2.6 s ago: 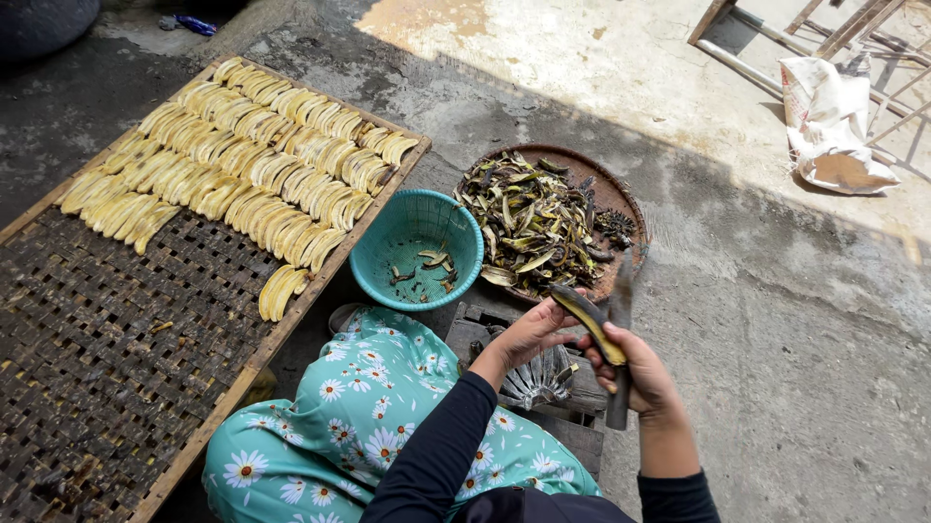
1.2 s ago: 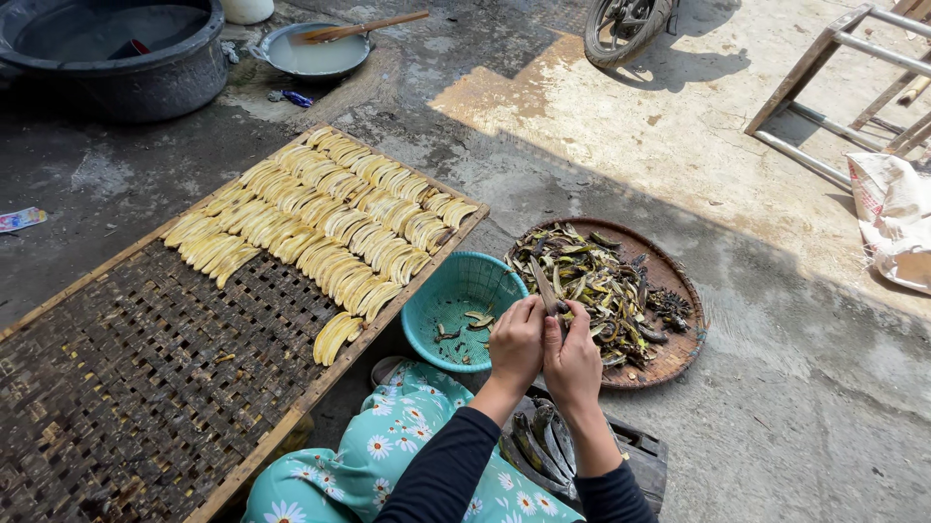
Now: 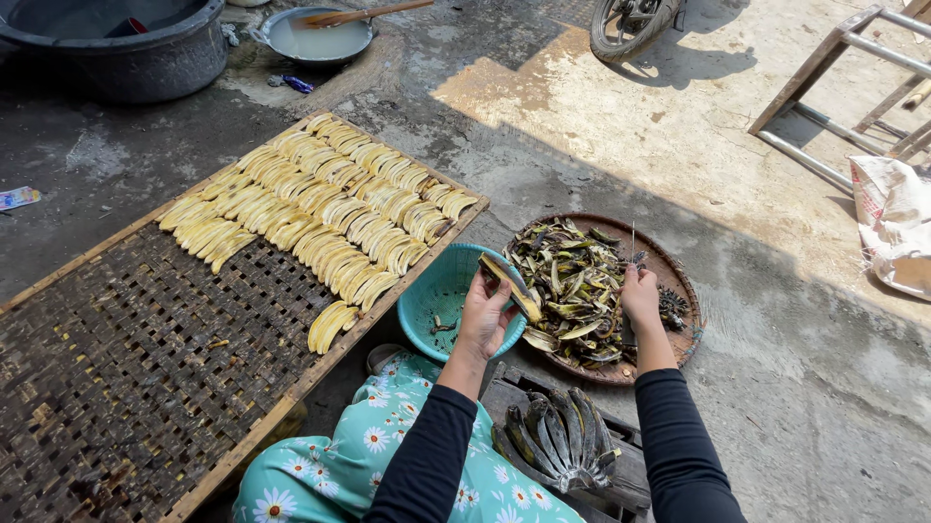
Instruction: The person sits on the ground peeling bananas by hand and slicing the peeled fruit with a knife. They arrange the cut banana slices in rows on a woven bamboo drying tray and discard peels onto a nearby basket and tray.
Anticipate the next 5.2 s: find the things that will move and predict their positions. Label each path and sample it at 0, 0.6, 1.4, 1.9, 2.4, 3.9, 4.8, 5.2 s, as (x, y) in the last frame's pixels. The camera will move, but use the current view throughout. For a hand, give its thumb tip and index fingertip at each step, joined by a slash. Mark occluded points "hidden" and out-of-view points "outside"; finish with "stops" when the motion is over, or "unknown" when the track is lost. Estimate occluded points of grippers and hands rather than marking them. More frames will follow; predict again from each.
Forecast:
kitchen knife: (631, 283) (544, 253) (570, 276) (525, 294) (590, 234) (536, 285) (627, 258) (506, 342)
banana: (511, 285) (524, 278) (492, 289) (494, 294) (533, 318) (509, 313) (485, 304) (478, 306)
left hand: (507, 279)/(504, 265) (533, 293)/(523, 266) (486, 278)/(490, 274) (488, 280)/(501, 279) (542, 302)/(553, 294) (497, 274)/(519, 275) (478, 275)/(477, 273) (454, 274)/(469, 272)
right hand: (626, 257)/(633, 264) (530, 269)/(534, 264) (552, 299)/(559, 280) (532, 312)/(538, 303) (595, 256)/(601, 257) (529, 310)/(527, 309) (620, 259)/(619, 241) (517, 352)/(502, 322)

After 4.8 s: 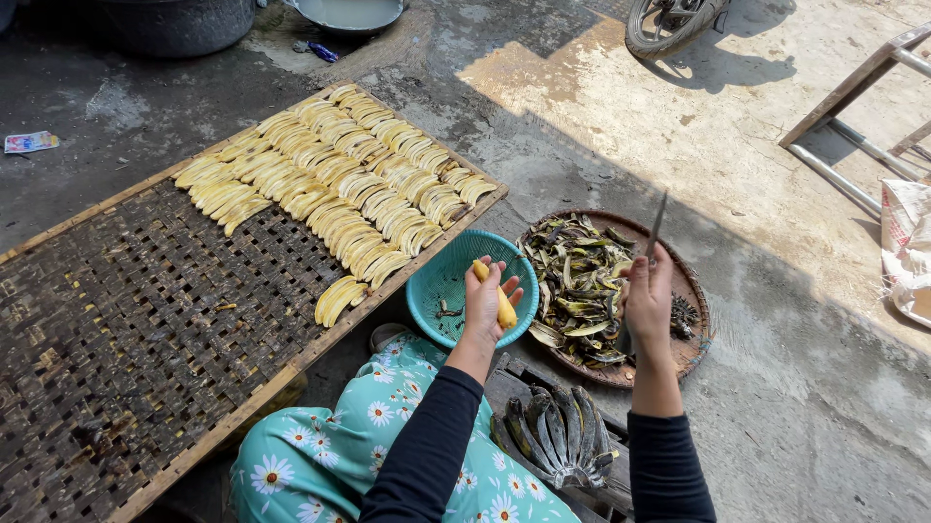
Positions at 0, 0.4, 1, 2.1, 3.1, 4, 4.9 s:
kitchen knife: (646, 261) (514, 334) (501, 315) (530, 283) (622, 325) (609, 338) (623, 351)
banana: (495, 293) (487, 295) (490, 296) (476, 284) (340, 282) (329, 270) (329, 284)
left hand: (490, 264)/(490, 261) (466, 261)/(482, 260) (463, 264)/(480, 265) (502, 267)/(498, 275) (345, 283)/(334, 272) (320, 257)/(311, 249) (322, 295)/(295, 284)
right hand: (639, 261)/(639, 244) (524, 345)/(511, 314) (510, 337)/(505, 304) (508, 279)/(514, 241) (625, 349)/(639, 329) (612, 358)/(625, 337) (629, 373)/(642, 353)

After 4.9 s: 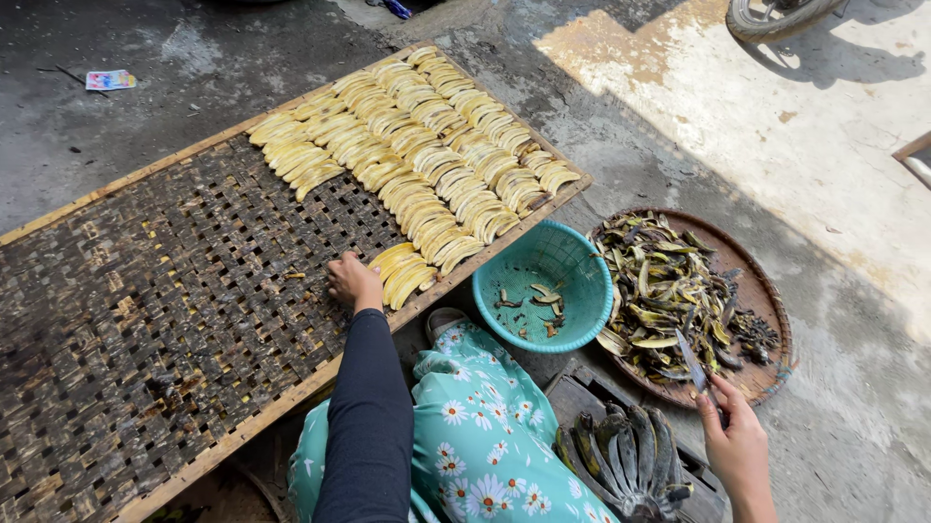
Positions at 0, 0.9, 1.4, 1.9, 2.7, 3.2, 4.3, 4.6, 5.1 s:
kitchen knife: (697, 373) (692, 502) (680, 478) (727, 483) (653, 360) (665, 340) (700, 389) (739, 330) (631, 305)
banana: hidden (632, 414) (625, 422) (712, 440) (658, 354) (674, 357) (561, 286) (557, 294) (584, 306)
left hand: (379, 269)/(354, 254) (653, 453)/(667, 435) (614, 496)/(633, 452) (701, 446)/(701, 419) (642, 357)/(656, 336) (654, 362)/(655, 340) (547, 284)/(544, 264) (553, 283)/(554, 270) (581, 292)/(588, 287)
right hand: (702, 399)/(718, 378) (667, 463)/(661, 476) (644, 459)/(656, 458) (695, 466)/(691, 459) (654, 381)/(697, 347) (663, 363)/(698, 350) (725, 369)/(696, 373) (749, 312)/(752, 310) (628, 328)/(633, 319)

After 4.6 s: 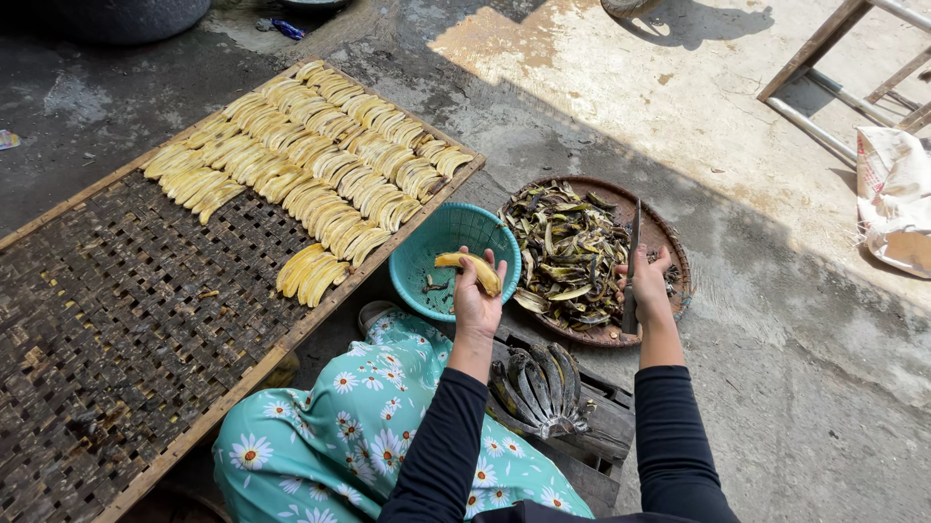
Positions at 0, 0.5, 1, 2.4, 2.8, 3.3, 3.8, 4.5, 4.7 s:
kitchen knife: (633, 266) (525, 259) (636, 181) (538, 274) (533, 280) (546, 274) (584, 209) (571, 262) (571, 261)
banana: (470, 266) (496, 272) (557, 297) (519, 279) (521, 277) (517, 284) (531, 285) (532, 290) (523, 285)
left hand: (463, 256)/(463, 245) (490, 259)/(497, 254) (554, 304)/(563, 276) (519, 268)/(524, 262) (545, 293)/(532, 260) (508, 274)/(515, 259) (536, 283)/(543, 271) (497, 270)/(545, 274) (466, 270)/(497, 270)
right hand: (635, 247)/(641, 247) (527, 279)/(529, 271) (633, 205)/(631, 203) (547, 294)/(546, 277) (563, 289)/(555, 275) (545, 295)/(536, 284) (601, 234)/(598, 221) (552, 274)/(543, 264) (544, 274)/(542, 264)

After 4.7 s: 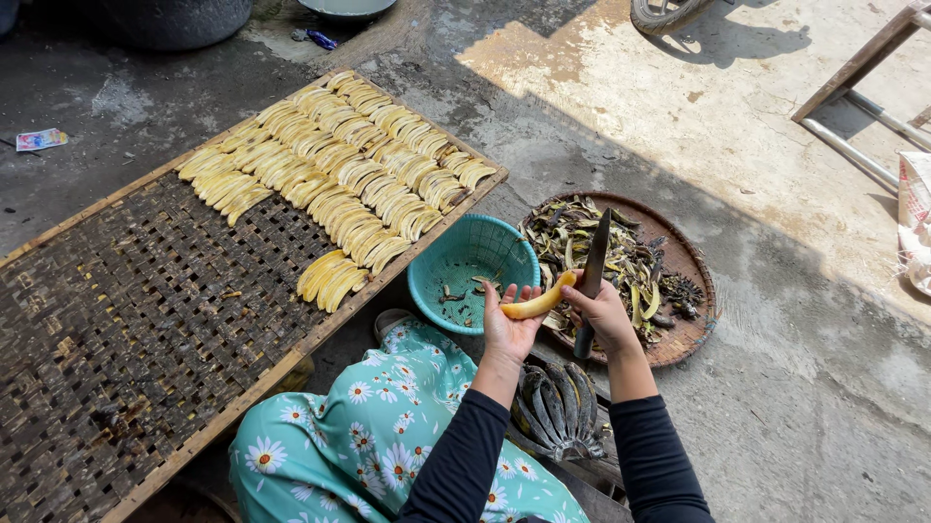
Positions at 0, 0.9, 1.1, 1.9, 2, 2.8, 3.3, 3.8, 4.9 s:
kitchen knife: (592, 279) (504, 332) (504, 330) hidden hidden (526, 272) (527, 241) (509, 245) (508, 247)
banana: (541, 301) (485, 302) (488, 302) (512, 309) (514, 309) (357, 205) (323, 255) (317, 247) (313, 257)
left hand: (484, 282)/(516, 284) (455, 270)/(472, 261) (459, 269)/(476, 265) (486, 272)/(506, 276) (487, 272)/(507, 274) (374, 221)/(367, 211) (328, 260)/(319, 245) (323, 253)/(311, 242) (301, 251)/(302, 258)
right hand: (563, 290)/(562, 280) (526, 358)/(516, 321) (524, 356)/(517, 319) (527, 328)/(521, 290) (526, 325)/(521, 284) (554, 209)/(560, 190) (560, 229)/(537, 207) (537, 229)/(515, 210) (535, 229)/(509, 213)

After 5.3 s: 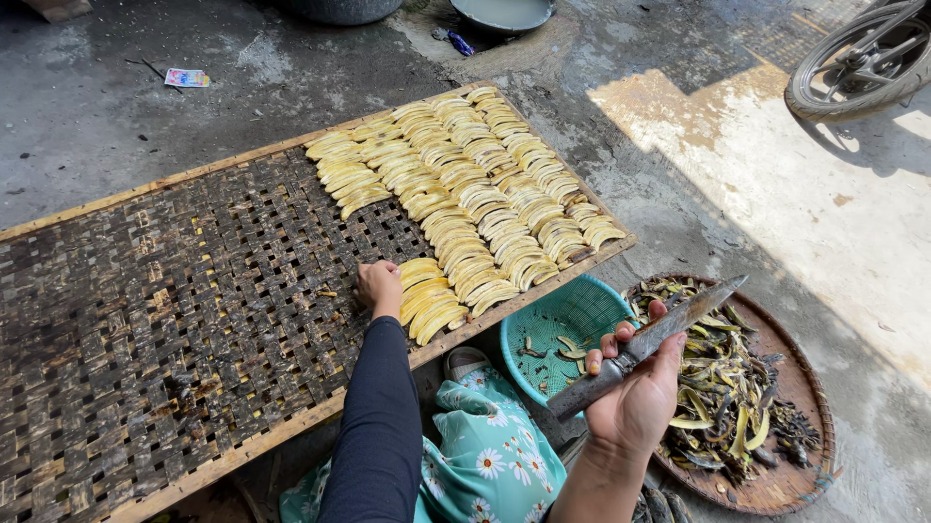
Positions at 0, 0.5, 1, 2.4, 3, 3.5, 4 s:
kitchen knife: (643, 347) (801, 407) outside outside outside (695, 437) (722, 419)
banana: hidden hidden (650, 489) (634, 498) (725, 506) (686, 443) (704, 438)
left hand: (399, 269)/(396, 268) (566, 264)/(566, 241) (651, 493)/(667, 474) (613, 472)/(640, 447) (711, 495)/(726, 465) (682, 436)/(689, 411) (693, 440)/(707, 420)
right hand: (686, 338)/(656, 308) (841, 416)/(790, 371) outside outside outside/(715, 514) (699, 467)/(739, 436) (721, 447)/(721, 437)

